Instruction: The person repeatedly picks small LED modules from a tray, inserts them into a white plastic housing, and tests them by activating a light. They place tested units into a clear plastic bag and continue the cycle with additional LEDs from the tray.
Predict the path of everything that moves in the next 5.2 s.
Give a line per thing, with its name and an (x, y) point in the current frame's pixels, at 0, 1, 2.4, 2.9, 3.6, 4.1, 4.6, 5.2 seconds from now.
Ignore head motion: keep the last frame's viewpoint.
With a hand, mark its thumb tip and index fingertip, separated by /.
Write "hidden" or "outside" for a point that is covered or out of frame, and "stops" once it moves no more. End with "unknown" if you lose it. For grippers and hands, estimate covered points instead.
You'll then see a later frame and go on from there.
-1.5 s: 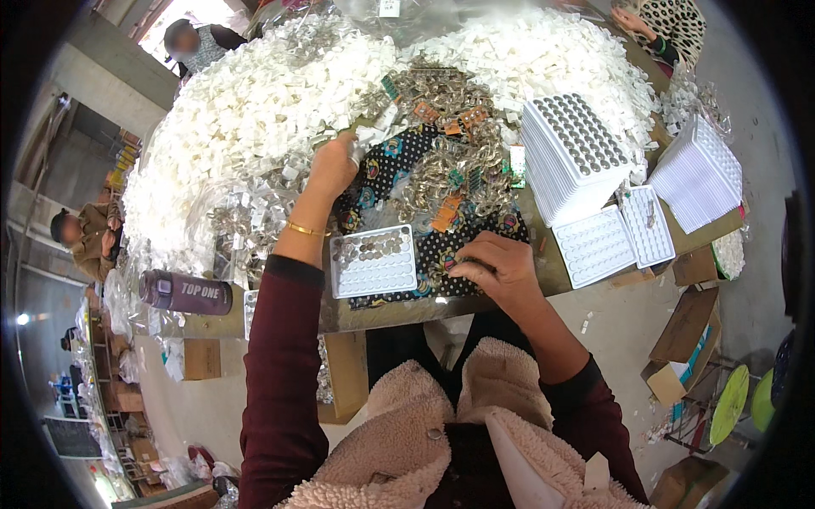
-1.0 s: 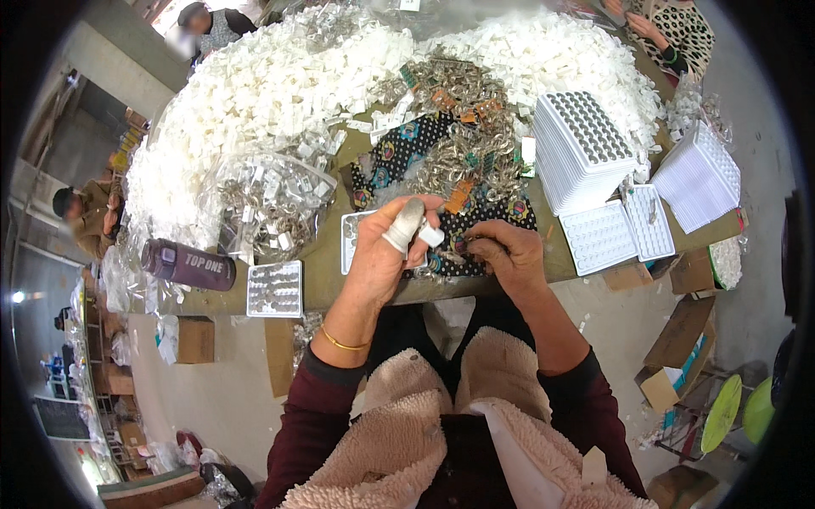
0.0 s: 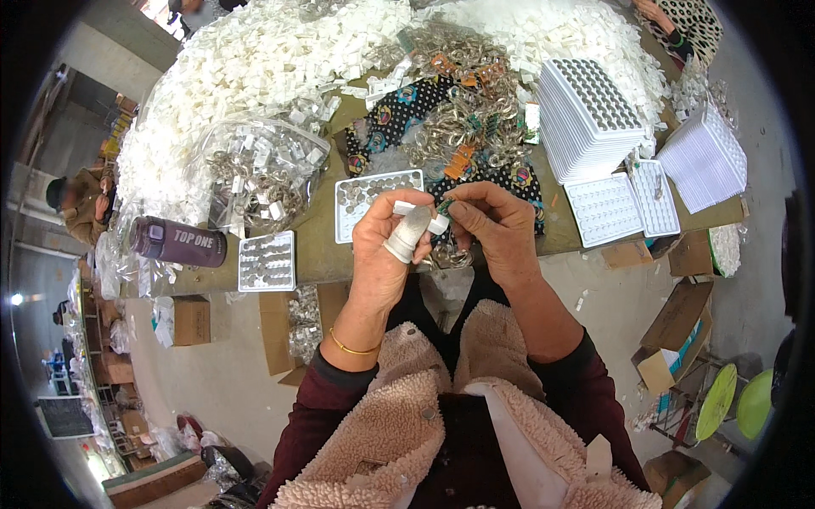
small white plastic battery housing: (425, 218) (431, 210) (429, 211) (430, 213) (432, 219) (389, 198) (398, 202) (414, 219)
clear-wire LED string with tiny circuit board: (447, 247) (442, 254) (444, 257) (444, 256) (441, 254) (422, 258) (425, 254) (435, 264)
left hand: (419, 206)/(423, 192) (435, 229)/(431, 222) (435, 230)/(428, 219) (432, 230)/(427, 214) (432, 234)/(431, 215) (394, 212)/(408, 192) (404, 217)/(414, 198) (422, 236)/(427, 214)
right hand: (454, 206)/(450, 198) (450, 218)/(455, 217) (454, 215)/(451, 222) (449, 222)/(449, 221) (451, 235)/(453, 229) (499, 196)/(503, 193) (491, 207)/(492, 204) (568, 237)/(573, 230)

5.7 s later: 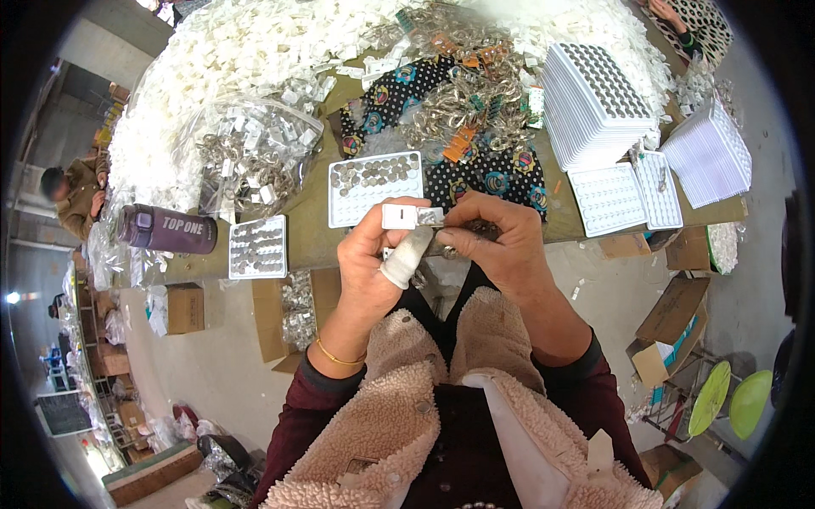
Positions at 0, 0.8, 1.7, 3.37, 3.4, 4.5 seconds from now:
small white plastic battery housing: (413, 216) (415, 215) (404, 206) (420, 204) (420, 204) (364, 190)
clear-wire LED string with tiny circuit board: (441, 249) (447, 243) (427, 248) (422, 260) (422, 261) (376, 264)
left hand: (425, 233)/(421, 204) (429, 229)/(424, 198) (418, 226)/(417, 198) (411, 227)/(424, 195) (411, 229)/(425, 199) (372, 210)/(390, 201)
right hand: (443, 240)/(447, 227) (453, 222)/(457, 220) (442, 225)/(451, 216) (438, 232)/(440, 218) (439, 233)/(438, 218) (419, 179)/(409, 171)

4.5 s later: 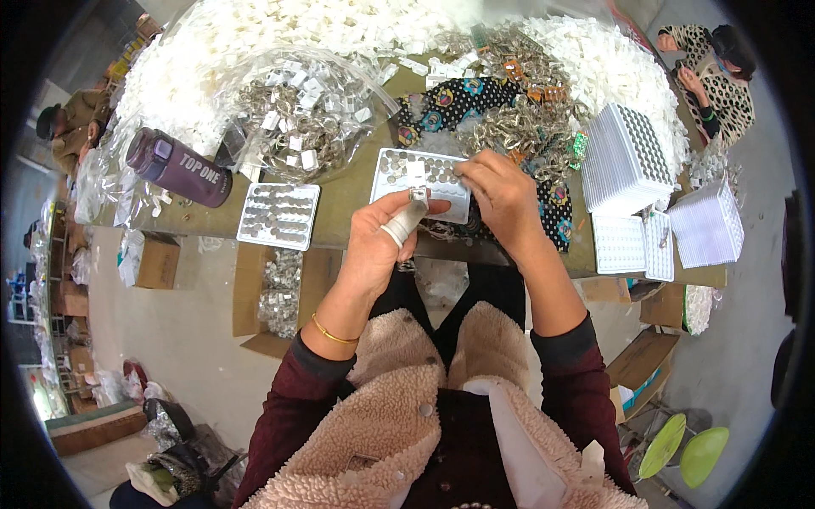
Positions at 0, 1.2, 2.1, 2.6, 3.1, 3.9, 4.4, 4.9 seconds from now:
small white plastic battery housing: (416, 182) (423, 183) (434, 188) (425, 193) (428, 188) (427, 187) (432, 202) (481, 195)
clear-wire LED string with tiny circuit board: (410, 257) (433, 238) (432, 242) (430, 244) (422, 239) (435, 239) (441, 239) (478, 240)
left hand: (422, 204)/(437, 199) (423, 202)/(435, 198) (430, 213)/(436, 200) (428, 209)/(432, 198) (425, 201)/(430, 204) (427, 209)/(430, 199) (435, 218)/(439, 206) (466, 227)/(471, 238)
right hand: (467, 186)/(461, 176) (467, 190)/(462, 189) (444, 197)/(450, 190) (440, 199)/(434, 192) (455, 177)/(458, 178) (438, 199)/(444, 193) (461, 206)/(460, 200) (484, 195)/(481, 187)

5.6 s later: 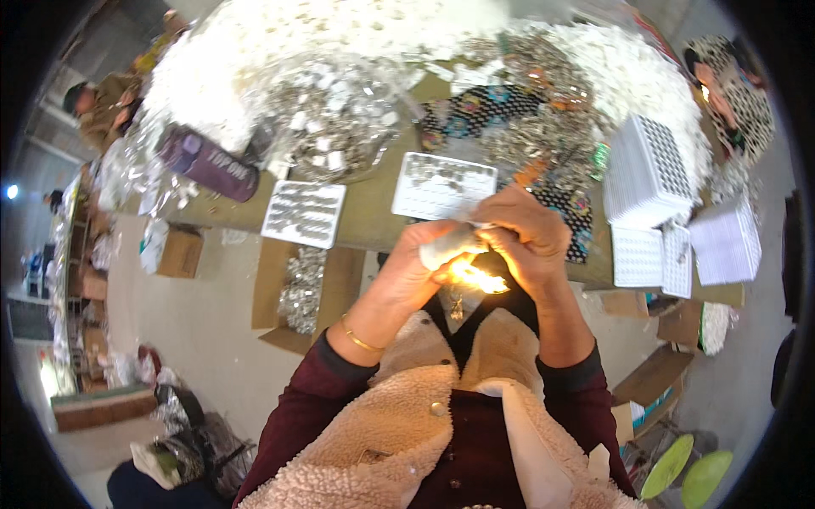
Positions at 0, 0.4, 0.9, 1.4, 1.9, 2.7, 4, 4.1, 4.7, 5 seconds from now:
clear-wire LED string with tiny circuit board: (474, 276) (477, 262) (478, 265) (475, 256) (489, 260) (491, 273) (485, 279) (482, 281) (463, 279) (463, 272)
left hand: (465, 236)/(476, 235) (444, 213)/(466, 232) (452, 219)/(470, 235) (450, 213)/(461, 219) (473, 223)/(485, 225) (477, 226)/(491, 229) (471, 235)/(488, 232) (470, 234)/(486, 232) (458, 228)/(471, 234) (461, 225)/(473, 238)
right hand: (484, 231)/(480, 219) (465, 239)/(473, 211) (473, 253)/(481, 223) (559, 201)/(552, 194) (543, 195)/(544, 199) (505, 223)/(508, 222) (504, 232)/(507, 223) (503, 234)/(506, 226) (490, 235)/(501, 230) (489, 233)/(504, 228)

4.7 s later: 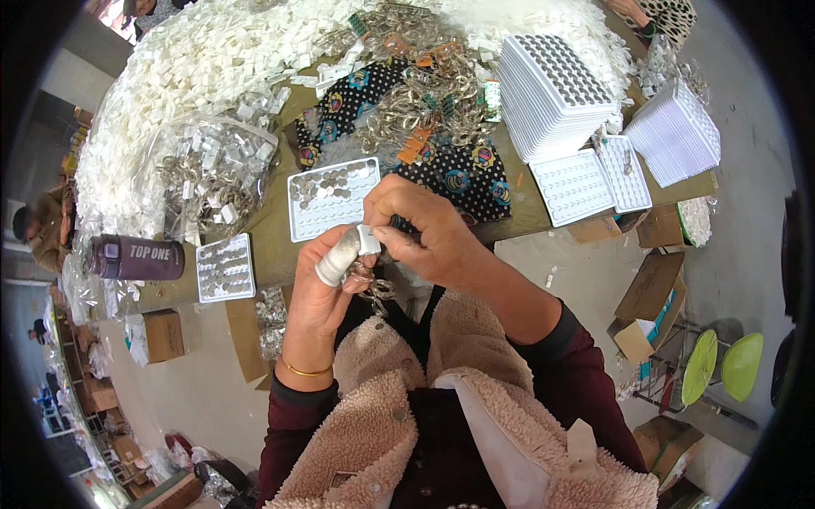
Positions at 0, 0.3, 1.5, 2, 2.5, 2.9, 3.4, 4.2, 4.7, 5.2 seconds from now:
bundle of LED strings on orange circuit strip: (416, 132) (416, 132) (416, 132) (416, 132) (416, 132) (431, 117) (421, 133) (432, 123) (448, 127) (430, 132)
left hand: (347, 238)/(366, 236) (351, 233)/(372, 239) (211, 150)/(203, 125) (198, 179)/(193, 150) (389, 174)/(391, 159) (417, 129)/(417, 103) (399, 123)/(402, 112) (393, 119)/(398, 109) (419, 138)/(415, 110) (371, 128)/(370, 96)
right hand: (381, 232)/(386, 224) (383, 229)/(392, 220) (464, 152)/(468, 145) (483, 126)/(488, 103) (467, 126)/(475, 108) (440, 130)/(442, 102) (454, 117)/(453, 95) (466, 108)/(453, 90) (474, 104)/(470, 85) (468, 104)/(472, 79)

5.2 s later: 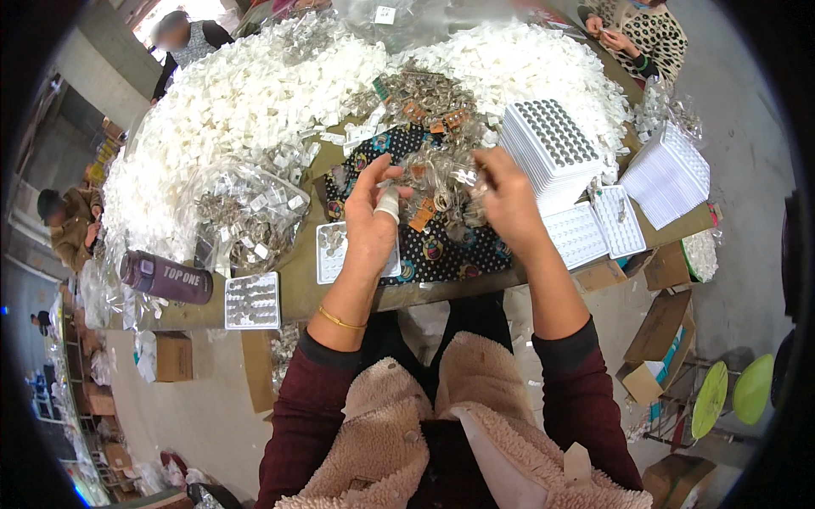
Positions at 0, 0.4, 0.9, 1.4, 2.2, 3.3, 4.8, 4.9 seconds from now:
bundle of LED strings on orange circuit strip: (442, 193) (443, 187) (456, 187) (444, 212) (432, 216) (430, 215) (435, 211) (441, 209)
left hand: (392, 188)/(391, 159) (416, 204)/(407, 172) (424, 214)/(432, 184) (445, 225)/(434, 208) (396, 201)/(392, 212) (429, 218)/(429, 200) (441, 225)/(432, 179) (441, 227)/(426, 183)
right hand: (474, 169)/(477, 146) (463, 166)/(472, 145) (481, 171)/(468, 150) (449, 209)/(449, 169) (454, 226)/(447, 220) (458, 200)/(448, 192) (452, 208)/(465, 188) (456, 208)/(469, 188)

